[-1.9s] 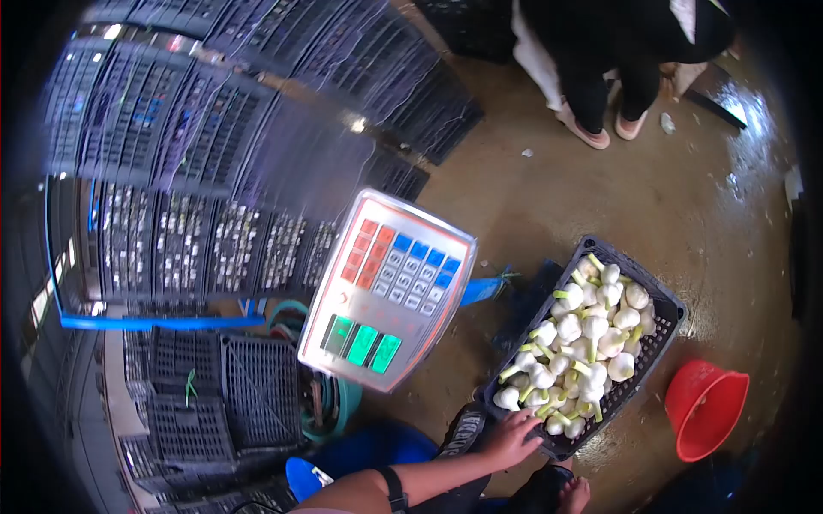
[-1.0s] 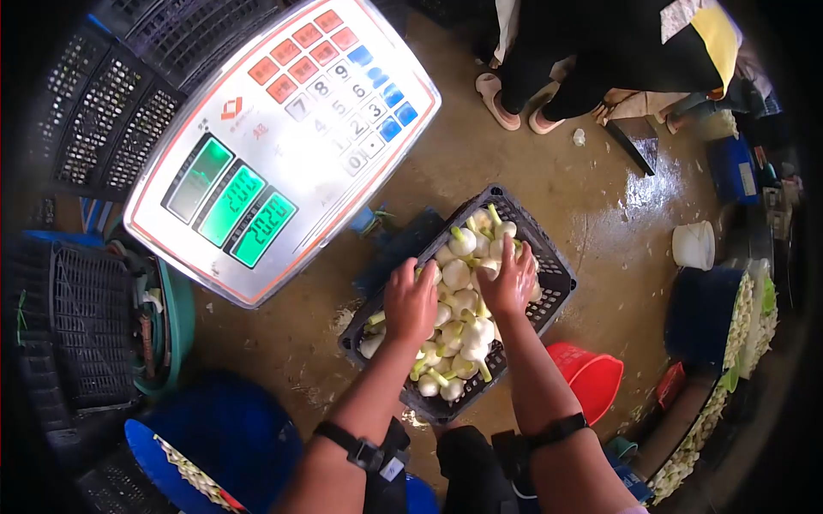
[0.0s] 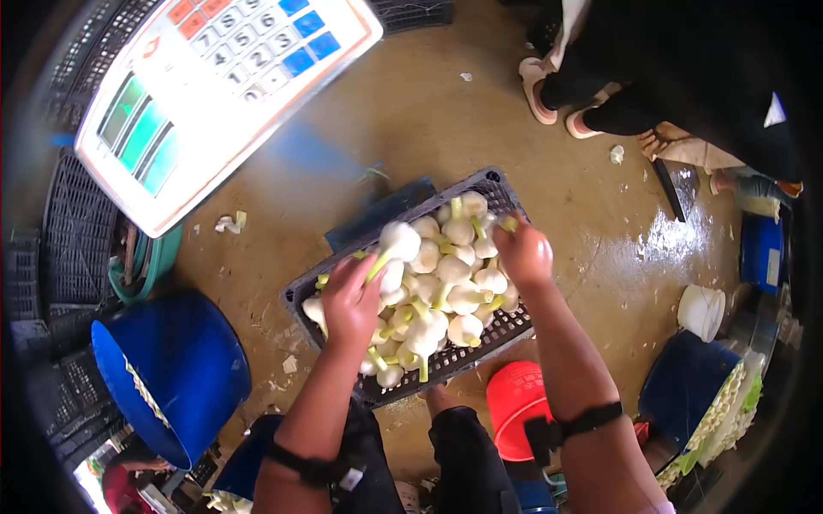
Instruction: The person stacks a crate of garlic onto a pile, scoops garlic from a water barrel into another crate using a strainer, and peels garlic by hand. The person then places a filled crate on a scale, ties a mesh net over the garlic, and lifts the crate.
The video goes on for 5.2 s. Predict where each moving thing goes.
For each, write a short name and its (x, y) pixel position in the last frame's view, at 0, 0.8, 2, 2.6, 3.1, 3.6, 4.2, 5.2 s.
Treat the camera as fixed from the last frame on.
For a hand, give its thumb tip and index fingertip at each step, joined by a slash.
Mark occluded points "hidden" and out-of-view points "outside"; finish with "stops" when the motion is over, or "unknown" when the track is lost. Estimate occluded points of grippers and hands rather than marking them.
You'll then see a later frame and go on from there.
purple mesh net bag: (418, 288) (418, 288) (418, 288) (418, 288) (418, 288) (417, 298) (414, 297) (399, 302)
garlic bulb with stalk: (397, 243) (347, 434) (311, 424) hidden hidden hidden hidden hidden
handful of garlic bulbs: (504, 229) hidden (404, 413) (114, 413) hidden hidden hidden hidden
left hand: (384, 269)/(376, 253) (345, 455)/(332, 446) (312, 450)/(291, 442) (122, 435)/(122, 435) (340, 375)/(340, 367) (341, 389)/(349, 394) (338, 373)/(332, 385) (315, 320)/(288, 311)
right hand: (500, 226)/(508, 218) (431, 400)/(415, 383) (428, 377)/(415, 373) (113, 389)/(126, 393) (444, 312)/(444, 312) (558, 254)/(552, 253) (556, 251)/(541, 258) (508, 186)/(526, 203)

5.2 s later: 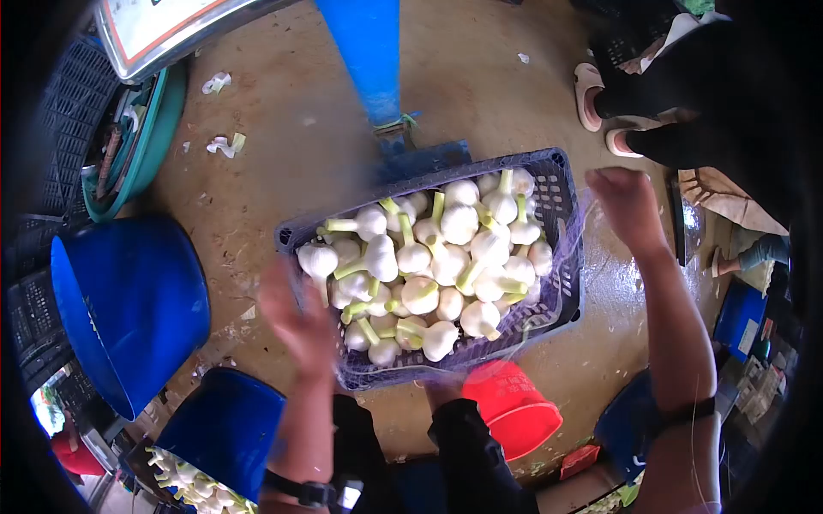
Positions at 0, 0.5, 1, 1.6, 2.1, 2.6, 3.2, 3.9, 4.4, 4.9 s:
purple mesh net bag: (431, 272) (426, 271) (412, 246) (369, 309) (413, 301) (428, 298) (441, 294) (436, 263) (459, 271) (456, 270)
left hand: (318, 275)/(284, 256) (285, 222)/(287, 230) (225, 192)/(229, 199) (287, 485)/(253, 472) unknown
right hand: (593, 173)/(602, 199) (554, 157)/(559, 171) (618, 117)/(609, 123) unknown

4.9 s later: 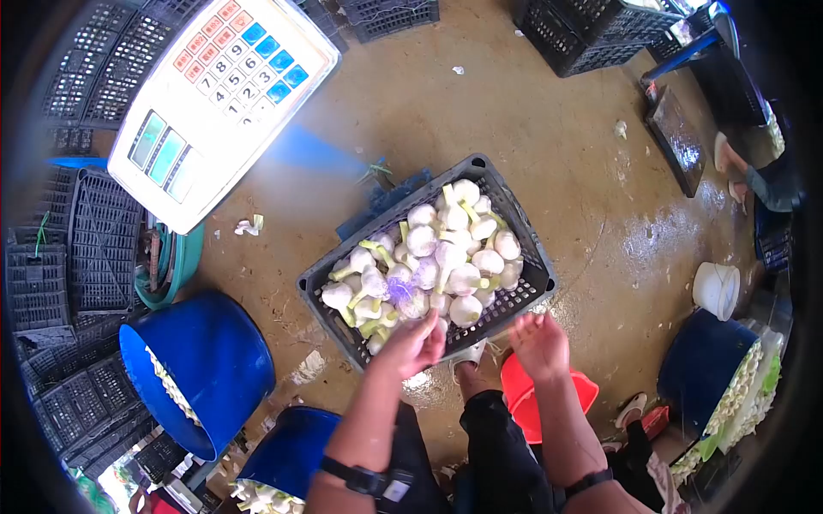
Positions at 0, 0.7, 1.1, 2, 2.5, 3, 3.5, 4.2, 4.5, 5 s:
left hand: (429, 305)/(439, 334) (403, 279)/(398, 272) (445, 349)/(448, 323) (336, 327)/(327, 331) (331, 341)/(319, 335) (383, 326)/(371, 315) (458, 310)/(444, 291) (439, 326)/(437, 318) (442, 307)/(440, 303) (460, 320)/(460, 301)
right hand: (549, 308)/(542, 322) (602, 348)/(597, 364) (546, 354)/(531, 378) (501, 232)/(516, 211) (469, 295)/(455, 280) (477, 281)/(469, 272) (478, 293)/(472, 282) (437, 295)/(436, 286) (448, 327)/(450, 322) (467, 292)/(458, 281)

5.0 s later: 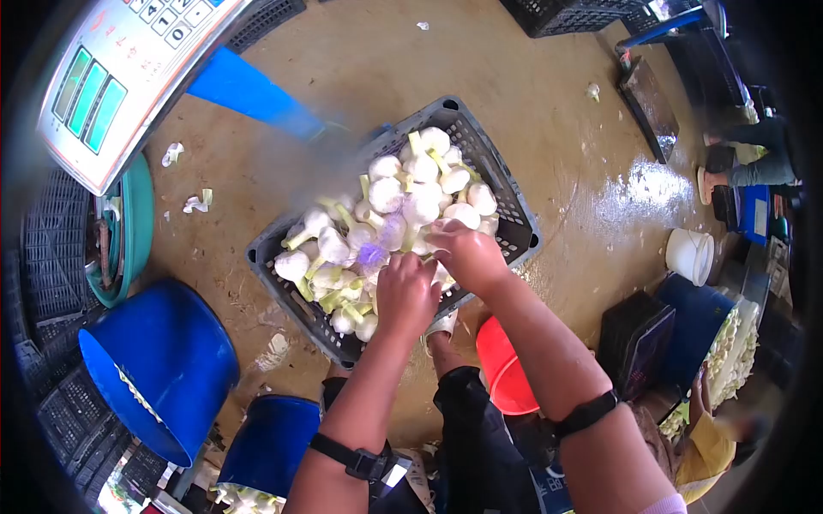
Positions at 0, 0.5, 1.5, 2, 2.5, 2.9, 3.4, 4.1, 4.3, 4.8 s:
purple mesh net bag: (382, 242) (383, 242) (377, 244) (382, 238) (387, 235) (378, 242) (391, 239) stops
left hand: (437, 283)/(436, 261) (429, 261)/(422, 260) (445, 262)/(435, 234) (432, 270)/(432, 260) (432, 268)/(433, 252) (424, 272)/(430, 266) (441, 279)/(438, 274) (454, 270)/(432, 246) (451, 265)/(438, 227) (454, 274)/(439, 240)
right hand: (444, 250)/(432, 238) (437, 243)/(444, 238) (446, 238)/(444, 217) (444, 250)/(448, 225) (444, 245)/(446, 219) (449, 255)/(434, 227) (455, 261)/(443, 236) (457, 263)/(446, 235) (457, 261)/(445, 233) (466, 271)/(440, 235)

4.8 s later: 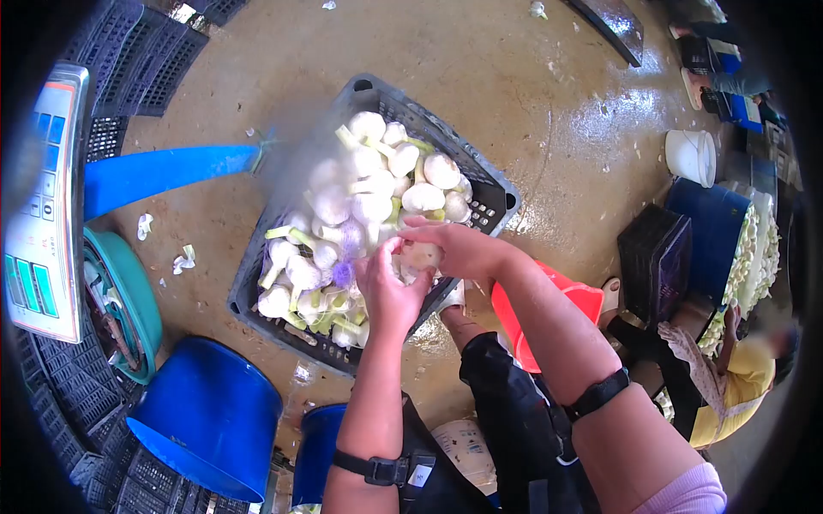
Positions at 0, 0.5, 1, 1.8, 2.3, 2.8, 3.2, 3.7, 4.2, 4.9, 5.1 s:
purple mesh net bag: (350, 251) (369, 245) stops
large white garlic bulb: (418, 256) (376, 262) (500, 314) (547, 330) (526, 324) (527, 331) (539, 336) (492, 308) (476, 313) (462, 314) (499, 312)
piece of garlic skin: hidden hidden hidden hidden hidden hidden hidden (521, 352) (549, 227) (526, 216) (526, 216)
left hand: (427, 268)/(399, 238) (403, 280)/(361, 237) (563, 353)/(528, 275) (612, 352)/(589, 303) (573, 331)/(564, 294) (573, 316)/(567, 294) (562, 354)/(592, 325) (506, 293)/(519, 294) (494, 297)/(508, 293) (478, 301)/(496, 303) (467, 297)/(480, 310)
right hand: (439, 261)/(398, 232) (414, 270)/(397, 213) (544, 336)/(545, 315) (588, 350)/(595, 342) (579, 352)/(582, 354) (588, 342)/(586, 324) (588, 317)/(572, 326) (656, 361)/(642, 353) (606, 322)/(609, 308) (552, 349)/(574, 287) (521, 331)/(541, 279)

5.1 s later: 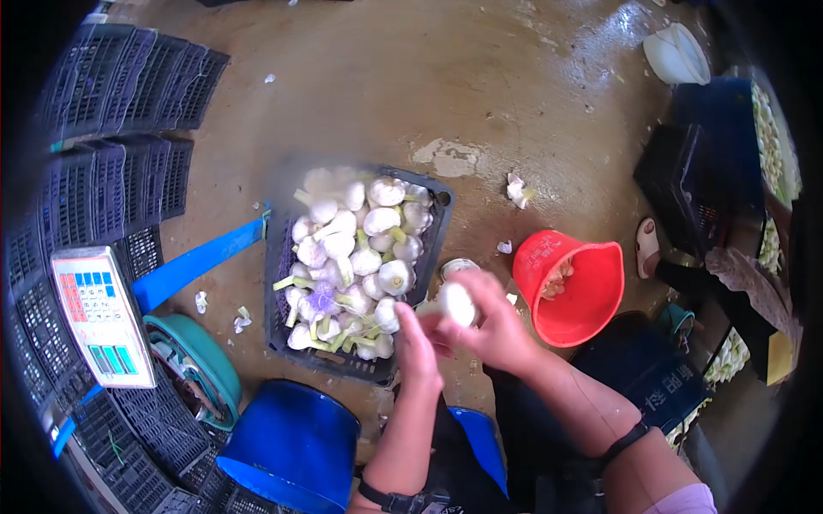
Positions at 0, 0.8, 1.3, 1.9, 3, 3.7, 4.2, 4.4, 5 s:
purple mesh net bag: (339, 276) (332, 281) (320, 284) (324, 282) (328, 279) stops
large white garlic bulb: (455, 305) (357, 286) (347, 292) (354, 269) stops
left hand: (407, 300)/(431, 307) (398, 319)/(385, 297) (369, 303)/(365, 295) (369, 288)/(346, 274) (391, 297)/(380, 281) (368, 261)/(369, 271) (346, 279)/(347, 286) (369, 262)/(368, 268) (366, 262)/(366, 269)
right hand: (448, 322)/(457, 269) (356, 293)/(349, 270) (364, 276)/(339, 268) (377, 264)/(369, 254) (400, 246)/(396, 238) (394, 251)/(393, 247) (409, 246)/(403, 242) (399, 248)/(392, 242) (394, 258)/(401, 248)

